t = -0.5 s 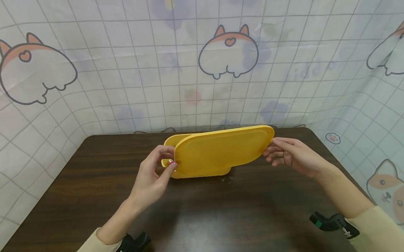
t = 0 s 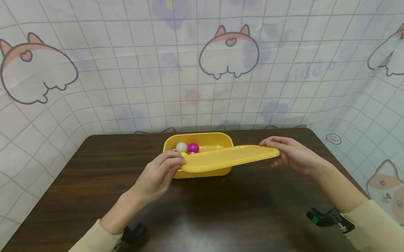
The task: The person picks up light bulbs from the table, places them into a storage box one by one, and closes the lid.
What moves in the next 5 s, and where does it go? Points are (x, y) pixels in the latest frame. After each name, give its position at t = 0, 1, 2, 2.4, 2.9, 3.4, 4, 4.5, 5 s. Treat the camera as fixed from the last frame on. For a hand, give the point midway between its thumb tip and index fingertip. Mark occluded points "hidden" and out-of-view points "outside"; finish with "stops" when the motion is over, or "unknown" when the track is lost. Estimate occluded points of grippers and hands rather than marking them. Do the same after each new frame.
yellow plastic box lid: (227, 158) (221, 159) (219, 162) (218, 162) (217, 159) (217, 156) (212, 153) (207, 153) (203, 150)
left hand: (184, 164) (179, 162) (181, 167) (181, 168) (176, 161) (173, 151) (173, 150) (169, 150) (167, 148)
right hand: (259, 145) (253, 147) (251, 150) (250, 149) (249, 148) (249, 146) (245, 144) (240, 144) (235, 143)

